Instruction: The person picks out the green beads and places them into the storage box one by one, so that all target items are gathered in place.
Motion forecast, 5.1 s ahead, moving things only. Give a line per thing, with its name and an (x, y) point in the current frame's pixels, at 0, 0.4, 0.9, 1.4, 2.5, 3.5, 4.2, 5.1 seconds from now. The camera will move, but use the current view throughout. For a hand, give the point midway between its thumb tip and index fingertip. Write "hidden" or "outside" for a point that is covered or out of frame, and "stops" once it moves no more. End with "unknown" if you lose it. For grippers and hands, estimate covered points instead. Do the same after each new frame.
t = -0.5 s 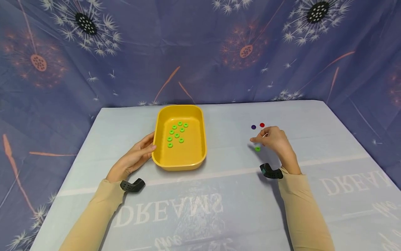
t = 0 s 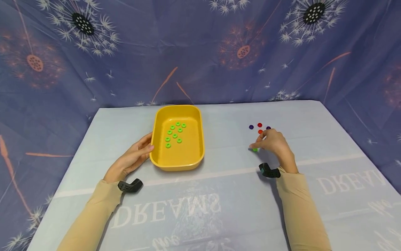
green bead: (255, 150) (256, 150) (256, 150) (251, 146) hidden hidden hidden (184, 133)
right hand: (256, 146) (256, 149) (257, 151) (251, 145) (187, 117) (180, 130) (180, 129) (181, 124)

